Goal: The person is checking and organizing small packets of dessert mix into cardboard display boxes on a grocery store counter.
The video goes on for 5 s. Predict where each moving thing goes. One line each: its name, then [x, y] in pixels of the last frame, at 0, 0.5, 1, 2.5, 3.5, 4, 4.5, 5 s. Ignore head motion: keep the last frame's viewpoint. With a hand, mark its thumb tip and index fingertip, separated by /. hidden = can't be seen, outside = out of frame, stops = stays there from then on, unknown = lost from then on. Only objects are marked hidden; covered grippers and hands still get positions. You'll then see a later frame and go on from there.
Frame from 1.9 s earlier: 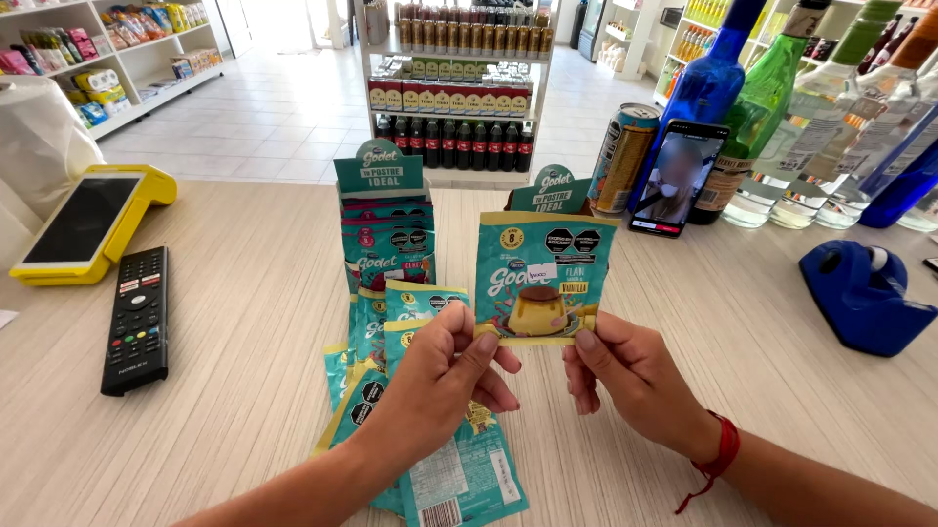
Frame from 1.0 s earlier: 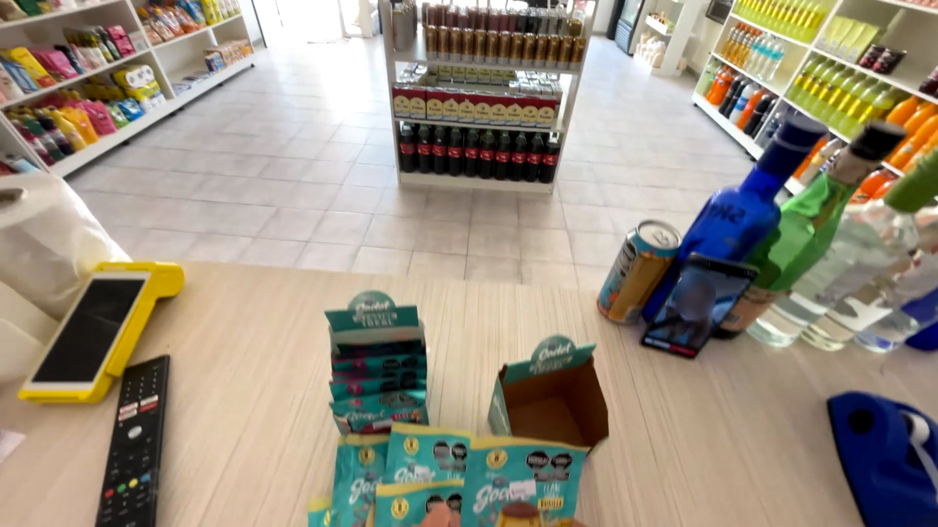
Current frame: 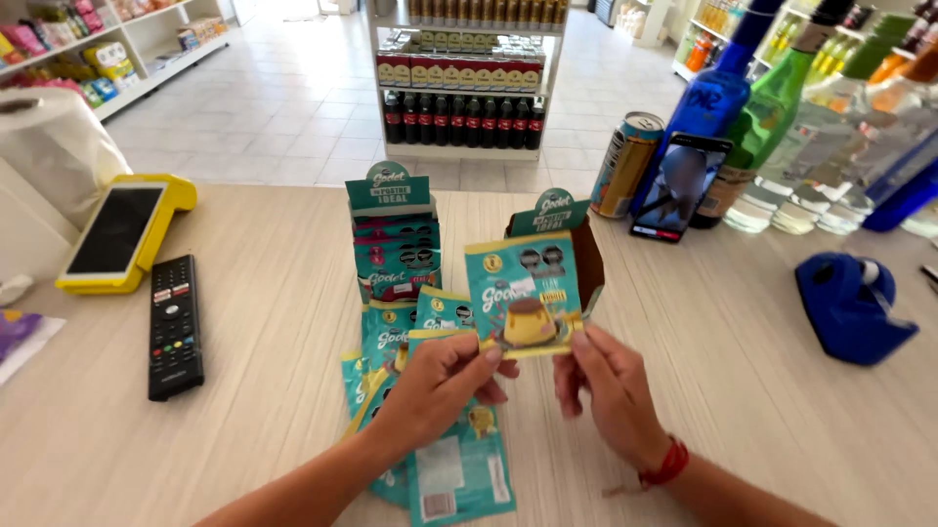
teal vanilla flan packet: [525, 296] [518, 277] [526, 288] [529, 285] [526, 287] [526, 320] [509, 295] [526, 302]
left hand: [497, 350]/[514, 370] [485, 328]/[498, 356] [493, 332]/[498, 373] [492, 330]/[498, 369] [492, 329]/[487, 346] [547, 384]/[522, 368] [494, 334]/[502, 337] [487, 329]/[495, 323]
right hand: [576, 338]/[564, 370] [557, 318]/[549, 352] [571, 331]/[555, 362] [564, 333]/[549, 365] [567, 329]/[553, 361] [525, 404]/[536, 393] [558, 337]/[563, 344] [553, 331]/[541, 334]

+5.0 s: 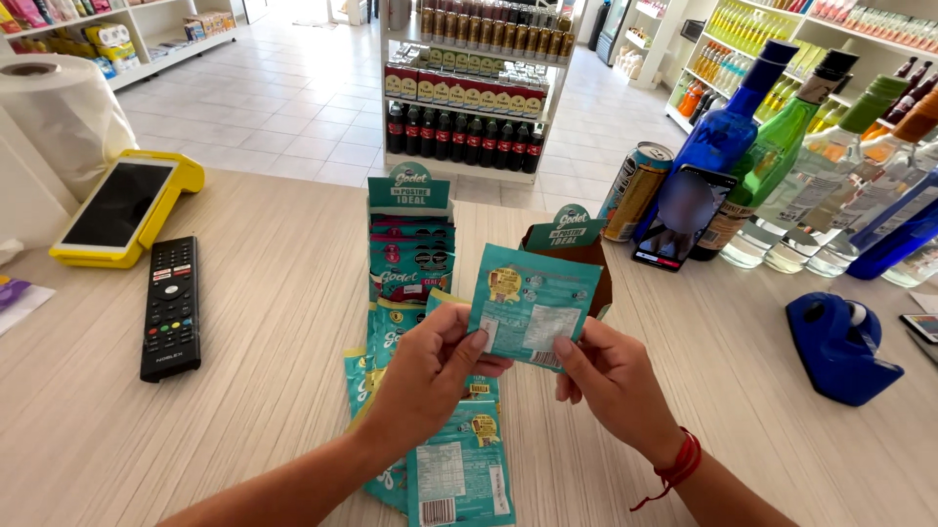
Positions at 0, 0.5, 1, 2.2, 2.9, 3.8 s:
left hand: [487, 334]/[497, 328] [503, 352]/[499, 327] stops

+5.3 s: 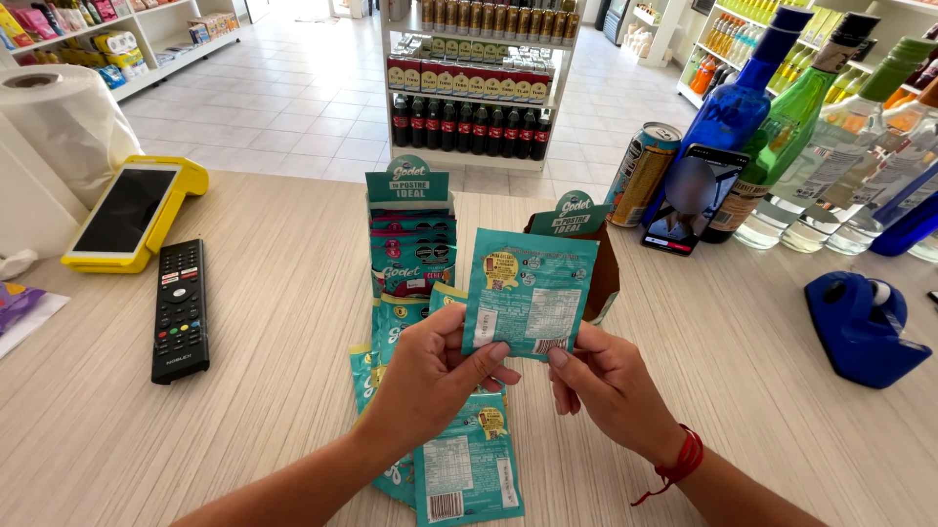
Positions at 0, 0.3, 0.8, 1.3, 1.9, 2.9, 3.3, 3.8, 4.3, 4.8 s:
teal vanilla flan packet: [529, 296] [529, 295] [530, 294] [532, 295] [529, 294] [531, 294] [531, 294] [558, 344] [638, 320] [705, 267]
left hand: [507, 349]/[505, 334] [507, 348]/[506, 331] [509, 349]/[507, 333] [508, 348]/[504, 333] [509, 349]/[502, 338] [510, 349]/[505, 338] [509, 349]/[506, 337] [505, 353]/[512, 359] [516, 369]/[540, 361] [558, 346]/[552, 273]
right hand: [555, 351]/[529, 337] [557, 351]/[530, 337] [555, 351]/[531, 336] [555, 350]/[529, 339] [555, 350]/[530, 341] [554, 351]/[528, 337] [554, 352]/[529, 343] [585, 326]/[580, 306] [646, 270]/[643, 273] [691, 229]/[698, 241]

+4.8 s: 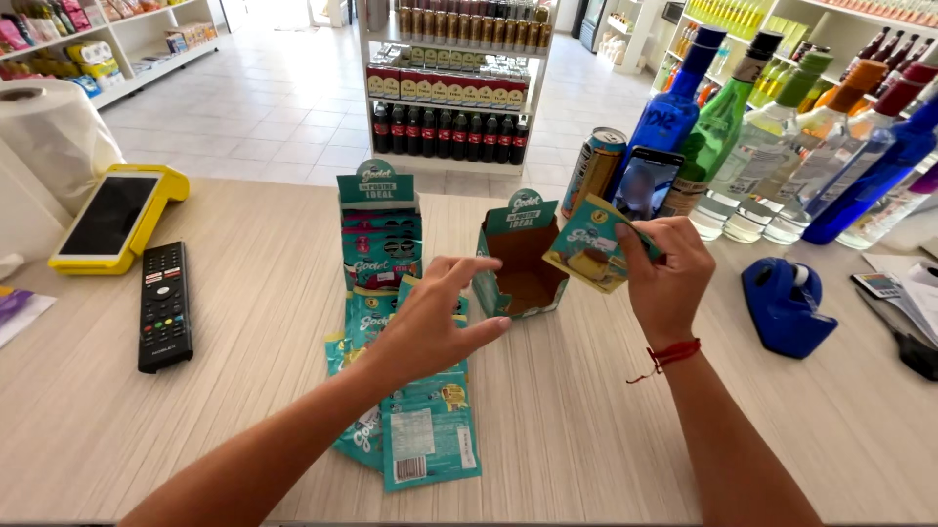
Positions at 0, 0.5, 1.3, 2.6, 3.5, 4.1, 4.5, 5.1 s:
teal vanilla flan packet: [598, 244] [617, 306] [599, 311] stops
empty teal cardboard display box: [522, 261] [532, 287] [548, 348] [551, 368] [550, 374] [546, 376] [550, 358] [548, 379]
left hand: [505, 324]/[500, 261] [483, 308]/[499, 266] [521, 305]/[525, 303] [516, 304]/[518, 297] [508, 300]/[523, 295] [512, 307]/[524, 306] [507, 301]/[521, 302] [522, 337]/[536, 298]
right hand: [619, 220]/[627, 230] [612, 273]/[608, 279] [818, 301]/[813, 304] [560, 334]/[556, 342] [533, 321]/[538, 329] [522, 321]/[547, 322] [557, 317]/[593, 314] [536, 337]/[564, 290]

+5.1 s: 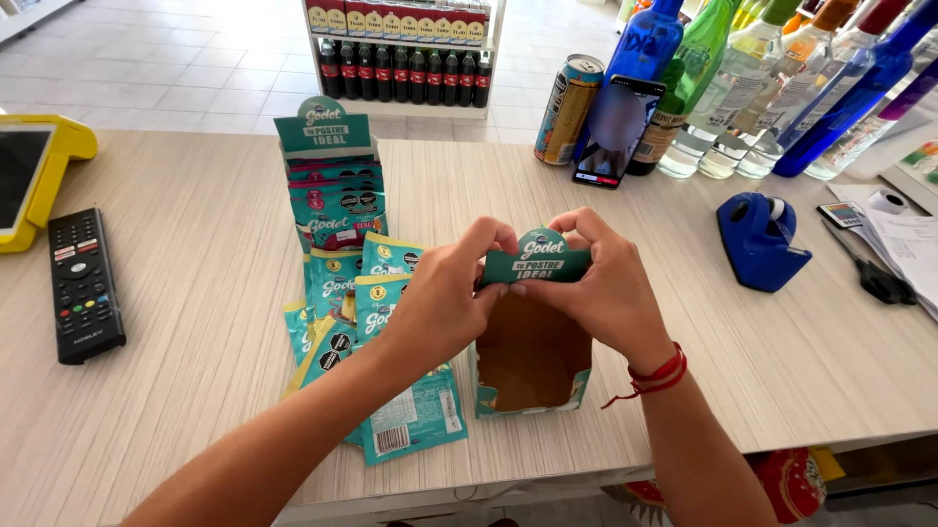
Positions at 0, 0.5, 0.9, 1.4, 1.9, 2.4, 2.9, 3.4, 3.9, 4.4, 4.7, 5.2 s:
empty teal cardboard display box: [533, 334] [532, 332] [530, 332] [537, 336] [534, 328] [528, 333] [513, 327] [519, 336] [533, 356] stops
left hand: [503, 292]/[518, 248] [481, 284]/[527, 237] [492, 288]/[511, 219] [499, 293]/[501, 249] [500, 291]/[502, 250] [498, 284]/[489, 274] [489, 273]/[481, 275] [501, 276]/[512, 215] [530, 340]/[555, 325] [556, 312]/[547, 305] [559, 305]/[547, 296] [559, 305]/[557, 301]
right hand: [518, 290]/[547, 237] [531, 288]/[546, 246] [676, 199]/[682, 192] [793, 233]/[792, 242] [785, 271]/[787, 276] [697, 232]/[696, 245] [537, 288]/[535, 289] [530, 302]/[528, 306] [553, 320]/[551, 331] [583, 304]/[574, 304] [592, 295]/[581, 299] [577, 303]/[567, 304]

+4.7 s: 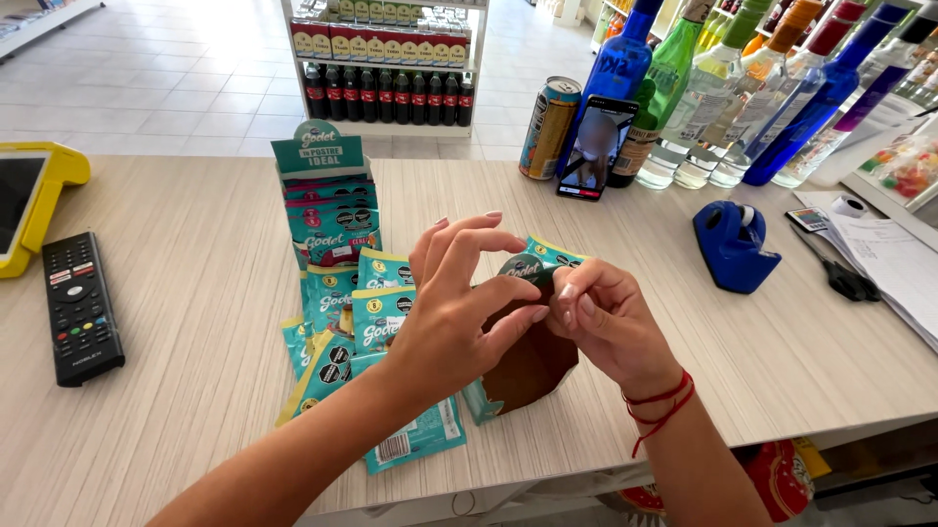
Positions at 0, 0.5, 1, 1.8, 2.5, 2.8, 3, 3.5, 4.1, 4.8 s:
left hand: [545, 307]/[533, 299] [545, 307]/[542, 303] [532, 305]/[532, 316] [507, 299]/[506, 249] [496, 288]/[506, 302] [497, 287]/[507, 301] [497, 286]/[509, 300] [493, 289]/[509, 301] [489, 288]/[507, 298] [512, 309]/[501, 267]
right hand: [575, 298]/[565, 302] [562, 306]/[552, 307] [544, 311]/[536, 322] [526, 309]/[528, 310] [522, 298]/[527, 301] [517, 293]/[525, 299] [515, 291]/[526, 293] [520, 288]/[571, 276] [531, 298]/[544, 258] [539, 299]/[539, 268]

